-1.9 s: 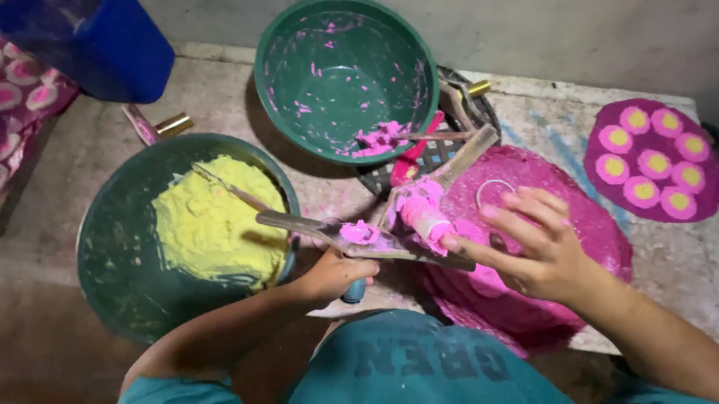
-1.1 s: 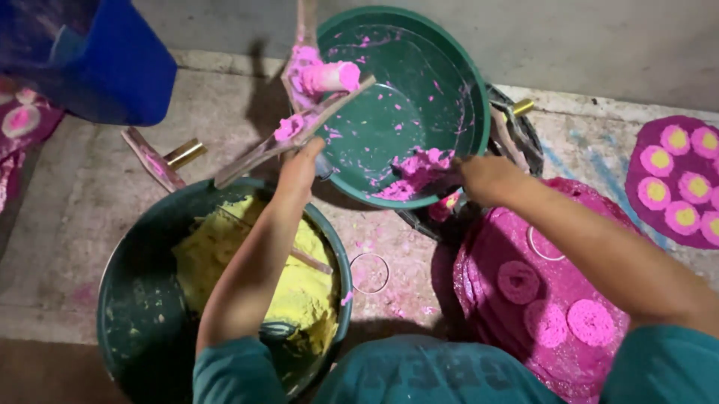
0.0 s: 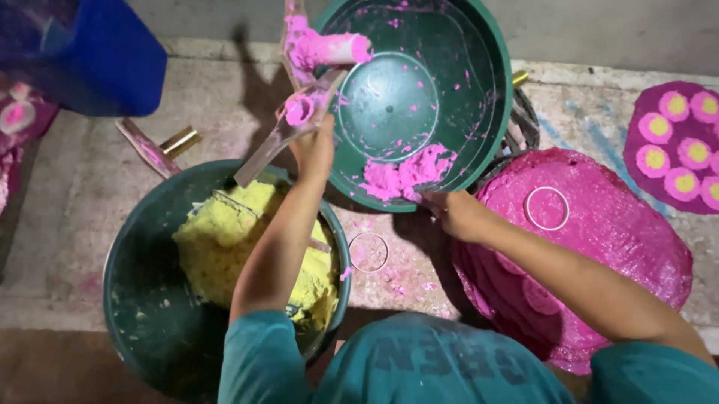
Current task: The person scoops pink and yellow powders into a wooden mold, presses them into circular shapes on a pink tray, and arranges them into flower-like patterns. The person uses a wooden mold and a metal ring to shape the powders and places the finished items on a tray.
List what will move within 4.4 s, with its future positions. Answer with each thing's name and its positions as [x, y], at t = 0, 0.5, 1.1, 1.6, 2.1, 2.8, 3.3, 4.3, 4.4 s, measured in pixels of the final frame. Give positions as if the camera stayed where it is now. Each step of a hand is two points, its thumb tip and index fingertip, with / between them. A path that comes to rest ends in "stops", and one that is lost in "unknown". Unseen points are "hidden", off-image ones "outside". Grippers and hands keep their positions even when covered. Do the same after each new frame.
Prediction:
wooden dough press: [303, 90] [411, 170] [396, 198] [407, 204] [394, 204] [371, 200] [351, 158] [299, 91] [322, 104]
spatula with pink dough: [425, 200] [526, 199] [517, 237] [529, 252] [520, 229] [500, 237] [493, 201] [471, 159] [483, 166]
left hand: [324, 116]/[304, 98] [405, 185]/[408, 169] [393, 208]/[406, 191] [414, 225]/[411, 181] [395, 209]/[387, 170] [393, 217]/[388, 187] [372, 173]/[368, 154] [323, 127]/[299, 94] [340, 148]/[324, 115]
right hand: [435, 208]/[422, 192] [552, 211]/[527, 200] [568, 254]/[534, 221] [520, 270]/[507, 244] [563, 263]/[529, 230] [558, 261]/[522, 221] [541, 233]/[517, 195] [491, 169]/[475, 150] [504, 175]/[501, 164]

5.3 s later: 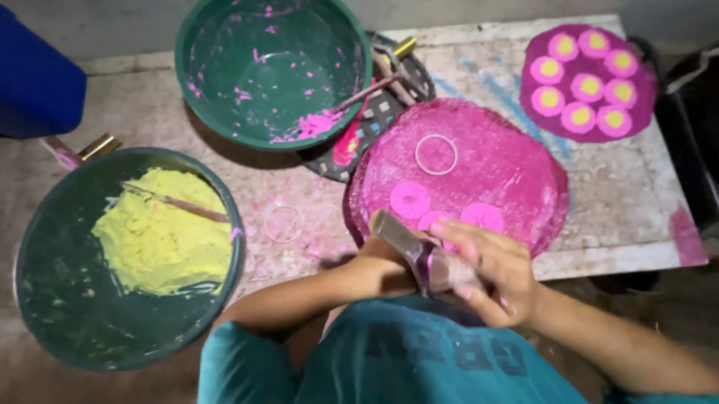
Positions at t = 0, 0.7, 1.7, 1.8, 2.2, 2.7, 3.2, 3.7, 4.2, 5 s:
wooden dough press: [433, 260] [610, 213] [566, 205] [562, 209] [533, 208] [469, 209] [435, 197] [444, 192] [444, 197] [558, 169]
white shaping ring: [436, 155] [436, 155] [420, 202] [418, 213] [424, 216] [415, 220] [415, 220] [415, 220] [415, 220] [416, 190]
left hand: [442, 276]/[445, 257] [392, 146]/[374, 127] [415, 234]/[416, 221] [415, 235]/[418, 229] [431, 235]/[422, 199] [390, 172]/[403, 147] [351, 154]/[362, 155] [366, 143]/[377, 140] [371, 152]/[381, 151] [417, 219]/[403, 156]
right hand: [457, 281]/[443, 241] [597, 287]/[560, 240] [554, 272]/[533, 234] [555, 276]/[533, 236] [549, 272]/[514, 243] [529, 219]/[499, 251] [480, 211]/[477, 249] [479, 207]/[483, 229] [484, 209]/[491, 239] [600, 213]/[542, 203]

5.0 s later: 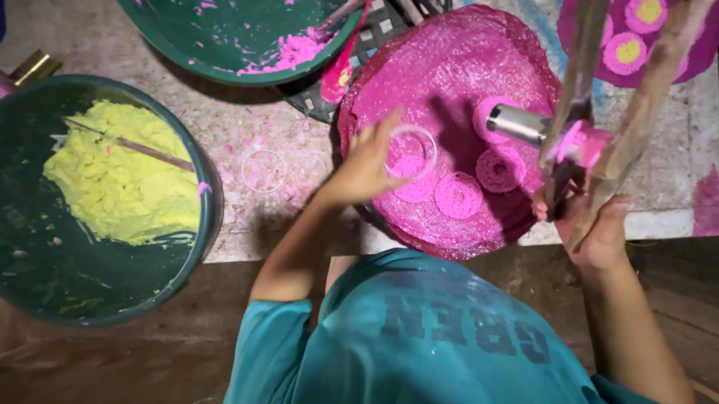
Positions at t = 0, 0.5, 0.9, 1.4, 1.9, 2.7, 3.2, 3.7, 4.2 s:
wooden dough press: [590, 140] [478, 132] [423, 111] [422, 107] [409, 113] [608, 148] [683, 219] [482, 363] [300, 312]
white shaping ring: [410, 153] [392, 140] [392, 140] [392, 140] [392, 140] [414, 135] [458, 149] [443, 132] [443, 132]
left hand: [410, 184]/[398, 106] [369, 87]/[405, 58] [299, 45]/[333, 59] [319, 49]/[343, 63] [306, 48]/[334, 63] [411, 166]/[419, 92] [451, 182]/[482, 108] [490, 387]/[525, 359] [242, 290]/[243, 265]
right hand: [631, 205]/[559, 177] [530, 167]/[490, 181] [469, 120]/[472, 157] [461, 116]/[467, 129] [448, 120]/[459, 151] [624, 200]/[565, 193] [684, 283]/[624, 244] [555, 384]/[572, 316] [437, 402]/[455, 345]

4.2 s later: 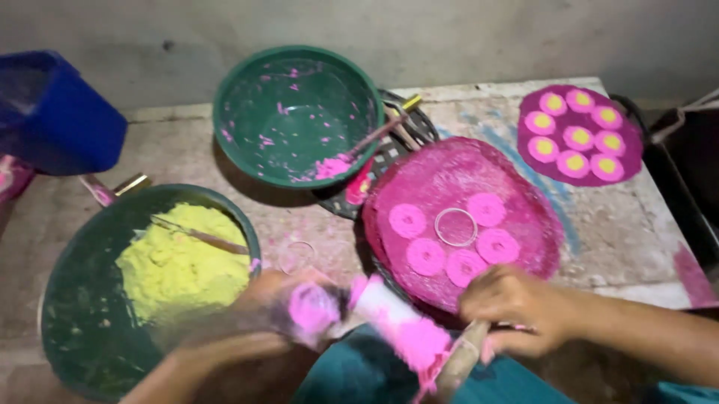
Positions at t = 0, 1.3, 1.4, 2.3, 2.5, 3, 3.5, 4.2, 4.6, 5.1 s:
wooden dough press: [365, 325] [230, 191] [223, 188] [223, 132] [222, 131] [231, 124] [273, 161] [253, 171] [215, 135] [209, 126]
green basin of pink dough: [298, 117] [298, 117] [298, 117] [282, 112] [282, 112] [289, 110] stops
spatula with pink dough: [373, 137] [373, 137] [373, 137] [351, 170] [345, 180] [327, 174] [286, 160] [296, 185] [268, 187] [270, 190]
left hand: [311, 326]/[311, 306] [227, 230]/[230, 210] [226, 221]/[236, 215] [236, 152]/[226, 138] [236, 145]/[227, 137] [246, 141]/[235, 130] [283, 173]/[282, 154] [264, 184]/[255, 168] [237, 157]/[219, 135] [227, 141]/[201, 114]
right hand: [482, 362]/[487, 325] [363, 169]/[357, 154] [365, 144]/[357, 132] [363, 178]/[370, 177] [363, 185]/[363, 186] [345, 179]/[336, 174] [312, 152]/[296, 150] [329, 197]/[310, 182] [307, 214]/[283, 181] [307, 207]/[286, 180]

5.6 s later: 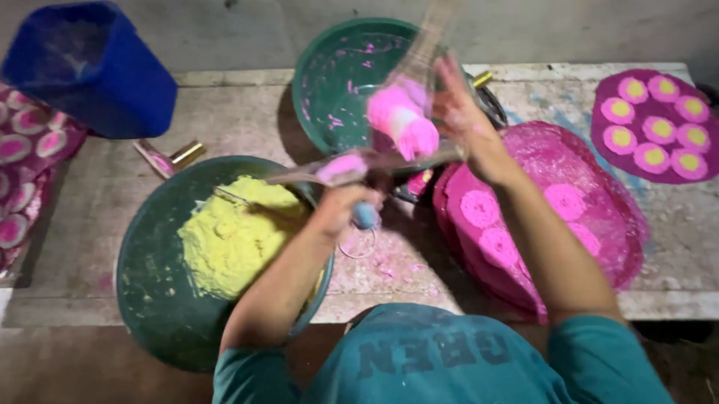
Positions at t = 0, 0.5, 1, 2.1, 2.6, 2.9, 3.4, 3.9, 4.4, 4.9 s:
wooden dough press: [382, 140] [533, 275] [582, 242] [578, 213] [536, 204] [544, 198] [540, 206] [700, 231] outside outside
spatula with pink dough: [408, 162] [446, 147] stops
white shaping ring: [523, 214] [523, 214] [523, 214] [523, 214] [523, 214] [523, 214] [523, 214] [523, 214] [532, 226] [523, 176]
left hand: [374, 198]/[382, 176] [514, 285]/[508, 259] [558, 290]/[559, 254] [502, 170]/[515, 153] [462, 160]/[473, 157] [469, 155]/[483, 152] [477, 155]/[486, 154] [506, 249]/[498, 192] [525, 257]/[533, 194] [523, 195]/[518, 139]
right hand: [453, 125]/[442, 81] [622, 308]/[641, 266] [656, 298]/[609, 254] [631, 224]/[602, 258] [578, 215]/[577, 256] [584, 208]/[591, 241] [581, 222]/[584, 257] outside/[682, 272] outside/[683, 280] outside/[705, 294]

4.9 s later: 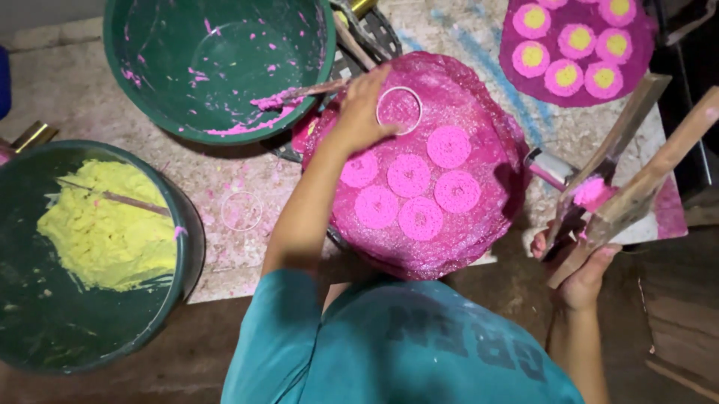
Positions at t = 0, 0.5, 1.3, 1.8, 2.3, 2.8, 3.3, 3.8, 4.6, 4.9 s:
wooden dough press: [601, 193] [594, 194] [566, 170] [580, 187] [564, 187] [584, 203] [623, 207] [618, 211] [607, 204] [550, 171]
white shaping ring: [399, 110] [393, 111] [355, 136] outside [347, 156] [359, 171] [364, 181] stops
left hand: [402, 134]/[387, 65] [300, 154]/[292, 132] [335, 170]/[340, 148] [272, 53]/[260, 48] [343, 179]/[345, 175] [322, 151]/[329, 145] [339, 164]/[328, 135] [343, 138]/[313, 131] [369, 211]/[356, 153] [377, 199]/[353, 141]
right hand: [622, 253]/[569, 223] [610, 249]/[564, 216] [576, 224]/[531, 191] [588, 248]/[549, 210] [573, 240]/[542, 204] [567, 253]/[544, 213] [602, 255]/[576, 212] [601, 259]/[558, 221] [597, 257]/[554, 213] [556, 228]/[512, 215]

